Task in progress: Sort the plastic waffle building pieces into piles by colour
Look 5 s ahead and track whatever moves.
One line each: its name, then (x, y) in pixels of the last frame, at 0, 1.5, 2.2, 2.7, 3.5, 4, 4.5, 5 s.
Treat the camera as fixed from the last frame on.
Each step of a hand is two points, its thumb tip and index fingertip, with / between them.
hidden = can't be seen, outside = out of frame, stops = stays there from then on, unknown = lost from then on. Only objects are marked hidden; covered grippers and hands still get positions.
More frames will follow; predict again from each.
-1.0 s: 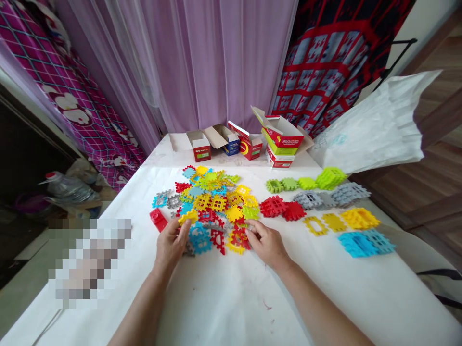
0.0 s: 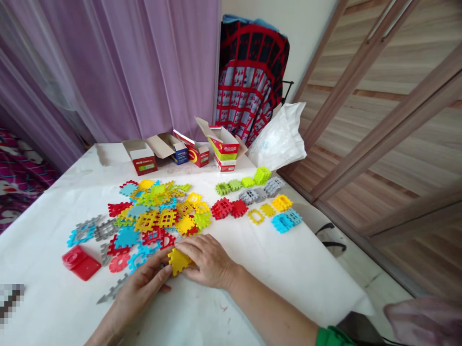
solid yellow waffle square: (179, 260) (233, 231) (244, 226) stops
red waffle triangle: (195, 248) (195, 248) (195, 248) (195, 248) (200, 245) (204, 243) (200, 238) (200, 238)
left hand: (173, 265)/(178, 251) (176, 269)/(181, 256) (177, 269)/(181, 258) (146, 258)/(152, 245) (158, 257)/(160, 252) (159, 258)/(161, 252) (162, 261)/(167, 255) (179, 266)/(182, 254)
right hand: (183, 270)/(174, 246) (243, 235)/(233, 228) (242, 232)/(248, 223) (244, 227)/(248, 222) (210, 248)/(209, 248) (215, 242)/(214, 245) (196, 260)/(197, 259) (203, 251)/(196, 253)

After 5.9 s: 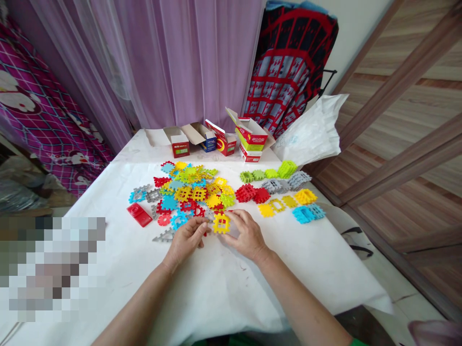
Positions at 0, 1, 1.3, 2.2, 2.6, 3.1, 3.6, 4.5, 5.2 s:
yellow waffle window square: (222, 224) (305, 193) stops
solid yellow waffle square: (213, 201) (213, 201) (213, 201) (213, 201) (213, 201) (213, 201) (213, 201) (211, 203) (222, 229)
left hand: (209, 224)/(207, 225) (208, 222)/(206, 225) (204, 221)/(204, 225) (209, 233)/(211, 237) (214, 234)/(217, 236) (215, 234)/(220, 237) (216, 233)/(217, 237) (202, 233)/(205, 235) (221, 231)/(219, 230)
right hand: (224, 232)/(223, 213) (314, 199)/(303, 185) (305, 195)/(296, 186) (227, 226)/(218, 224) (226, 223)/(217, 221) (225, 225)/(215, 223) (226, 219)/(218, 218) (209, 211)/(208, 211) (230, 223)/(227, 218)

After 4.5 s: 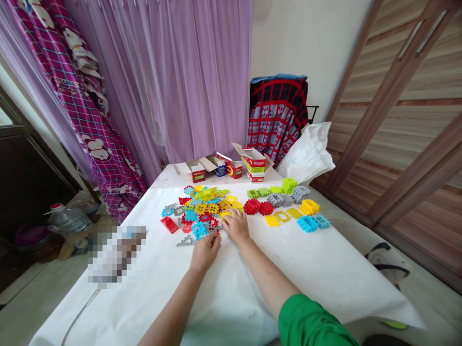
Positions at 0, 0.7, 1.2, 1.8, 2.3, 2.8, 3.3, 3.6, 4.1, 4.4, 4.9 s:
solid yellow waffle square: (224, 214) (234, 233) (235, 234) (273, 218) stops
green waffle window square: (238, 211) (238, 211) (238, 211) (238, 211) (238, 211) (238, 211) (238, 211) (236, 212) (231, 212) stops
left hand: (218, 237)/(221, 240) (233, 233)/(232, 235) (232, 232)/(232, 234) (229, 232)/(229, 234) (230, 234)/(229, 235) (230, 234)/(229, 234) (197, 224)/(200, 229) (200, 224)/(203, 230) stops
right hand: (223, 221)/(223, 222) (240, 227)/(238, 225) (238, 245)/(238, 230) (271, 223)/(280, 219) (272, 224)/(280, 220) (274, 225)/(282, 216) (239, 224)/(236, 220) (228, 218)/(228, 219) (227, 220)/(226, 218) (228, 218)/(225, 218) (223, 224)/(224, 222)

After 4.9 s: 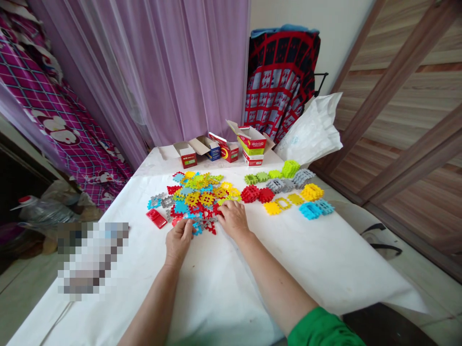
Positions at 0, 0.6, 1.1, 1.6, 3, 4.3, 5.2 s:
green waffle window square: (223, 202) (223, 201) (223, 200) (217, 209) stops
left hand: (191, 220)/(193, 225) (234, 235)/(239, 231) (211, 228)/(212, 236) (205, 212)/(203, 218) (201, 212)/(200, 218) (200, 211)/(199, 216) (204, 215)/(202, 219)
right hand: (217, 215)/(218, 213) (210, 213)/(208, 212) (215, 213)/(213, 209) (213, 218)/(209, 201) (210, 223)/(207, 205) (214, 215)/(213, 204) (216, 221)/(214, 204)

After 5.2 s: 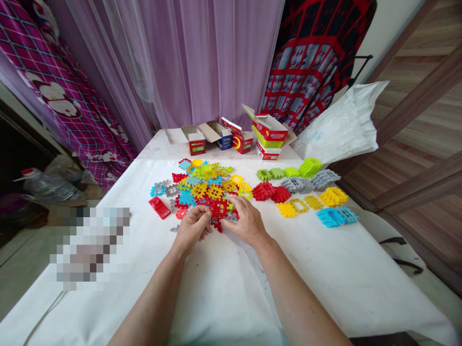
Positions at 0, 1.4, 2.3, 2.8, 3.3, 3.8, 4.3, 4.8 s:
green waffle window square: (226, 208) (264, 173) stops
solid green waffle square: hidden (225, 202) (225, 202) (225, 202) (224, 198) (224, 203) (215, 210) (220, 215)
left hand: (213, 211)/(209, 214) (192, 198)/(193, 202) (204, 208)/(205, 204) (210, 215)/(209, 220) (210, 215)/(211, 217) (208, 209)/(208, 207) (207, 208)/(207, 208) (212, 211)/(213, 214)
right hand: (225, 218)/(224, 199) (276, 188)/(270, 173) (242, 213)/(236, 211) (231, 210)/(231, 199) (225, 204)/(225, 203) (233, 199)/(229, 200) (224, 208)/(220, 199) (222, 221)/(217, 204)

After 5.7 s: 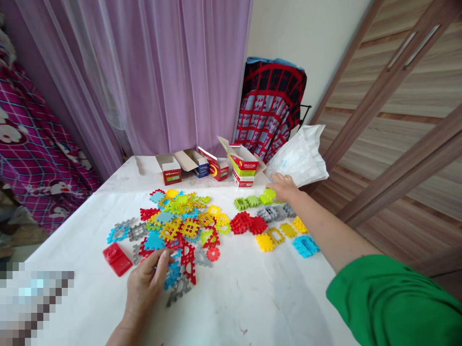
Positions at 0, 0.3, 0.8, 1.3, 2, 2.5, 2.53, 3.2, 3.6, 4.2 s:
left hand: (168, 255)/(171, 255) (171, 257)/(172, 257) (170, 256)/(171, 257) (172, 257)/(174, 259) (170, 280)/(170, 289) (160, 285)/(164, 283) (161, 285)/(164, 283) (169, 260)/(172, 261) (178, 248)/(179, 244) (191, 233)/(190, 236)
right hand: (275, 198)/(266, 189) (272, 202)/(264, 191) (273, 203)/(264, 189) (246, 220)/(238, 214) (220, 258)/(211, 254) (218, 259)/(210, 255) (218, 260)/(210, 256) (222, 258)/(213, 256) stops

